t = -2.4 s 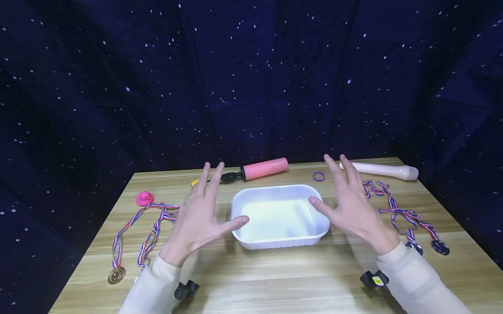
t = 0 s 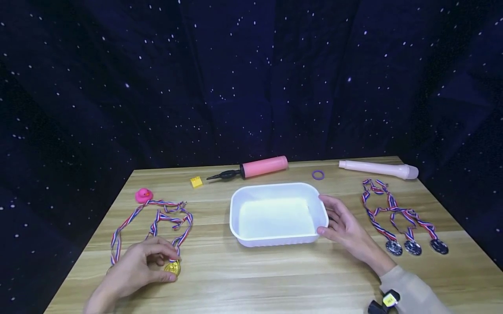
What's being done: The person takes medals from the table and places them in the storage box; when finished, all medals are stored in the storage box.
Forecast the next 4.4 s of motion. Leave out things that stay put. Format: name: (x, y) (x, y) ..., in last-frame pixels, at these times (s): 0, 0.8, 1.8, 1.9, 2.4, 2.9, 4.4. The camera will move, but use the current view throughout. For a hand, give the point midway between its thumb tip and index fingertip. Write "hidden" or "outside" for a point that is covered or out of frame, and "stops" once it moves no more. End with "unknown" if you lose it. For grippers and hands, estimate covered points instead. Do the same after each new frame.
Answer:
gold medal with striped ribbon: (172, 269) (184, 247) (190, 191) (190, 180) (214, 152) (260, 151) (304, 219)
left hand: (175, 265) (182, 243) (186, 188) (187, 177) (210, 151) (253, 151) (296, 217)

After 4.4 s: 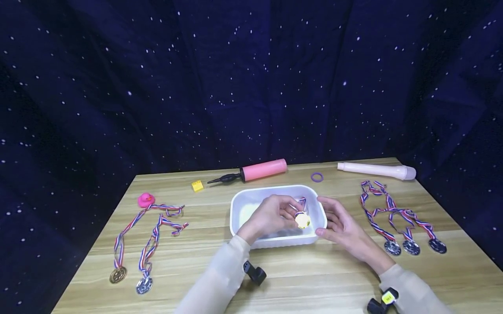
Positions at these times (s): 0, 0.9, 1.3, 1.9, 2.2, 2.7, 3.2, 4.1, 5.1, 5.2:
silver medal with striped ribbon: (144, 285) (144, 285) (144, 285) (144, 285) (144, 285) (144, 285) (144, 285) (142, 284) (159, 275) (162, 274)
left hand: (295, 219) (290, 210) (282, 200) (234, 198) (216, 201) (191, 209) (165, 234) (159, 266) (162, 271) (164, 271)

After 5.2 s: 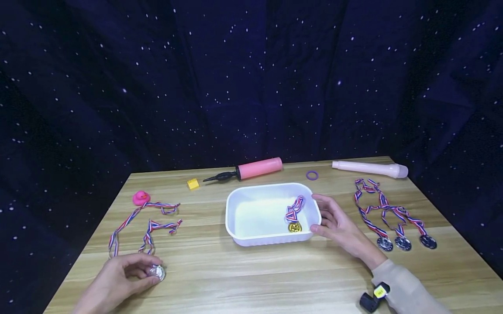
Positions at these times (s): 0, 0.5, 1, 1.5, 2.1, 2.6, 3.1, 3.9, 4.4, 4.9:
silver medal with striped ribbon: (157, 272) (163, 265) (166, 242) (176, 207) (197, 173) (219, 143) (257, 144) (276, 180) (276, 208) (276, 222)
left hand: (159, 269) (164, 259) (165, 238) (175, 205) (196, 172) (216, 144) (254, 143) (273, 179) (270, 205) (269, 221)

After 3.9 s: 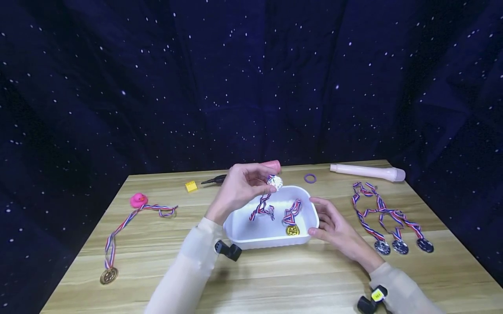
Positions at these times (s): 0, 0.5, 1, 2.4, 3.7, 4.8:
silver medal with striped ribbon: (274, 183) (274, 211) (274, 225) (276, 233) stops
left hand: (271, 182) (268, 208) (267, 224) (250, 188) (151, 211) (124, 255)

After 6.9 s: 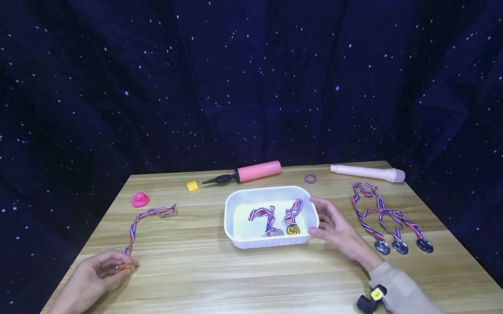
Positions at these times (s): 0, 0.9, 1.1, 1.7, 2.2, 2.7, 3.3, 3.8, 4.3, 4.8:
bronze medal with striped ribbon: (126, 267) (141, 246) (145, 240) (156, 212) (166, 182) (179, 148) (207, 122) (236, 121) (247, 164) (250, 200)
left hand: (132, 264) (143, 244) (147, 238) (156, 212) (168, 184) (181, 150) (208, 123) (235, 126) (246, 167) (250, 199)

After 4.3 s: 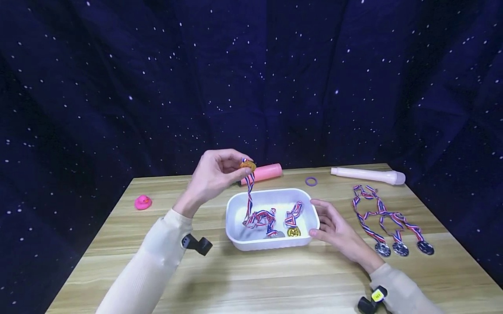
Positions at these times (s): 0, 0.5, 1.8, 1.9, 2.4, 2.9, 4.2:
bronze medal with striped ribbon: (248, 166) (251, 202) (255, 234) stops
left hand: (246, 169) (251, 201) (249, 207) (245, 202) (230, 202) (233, 213) (233, 212)

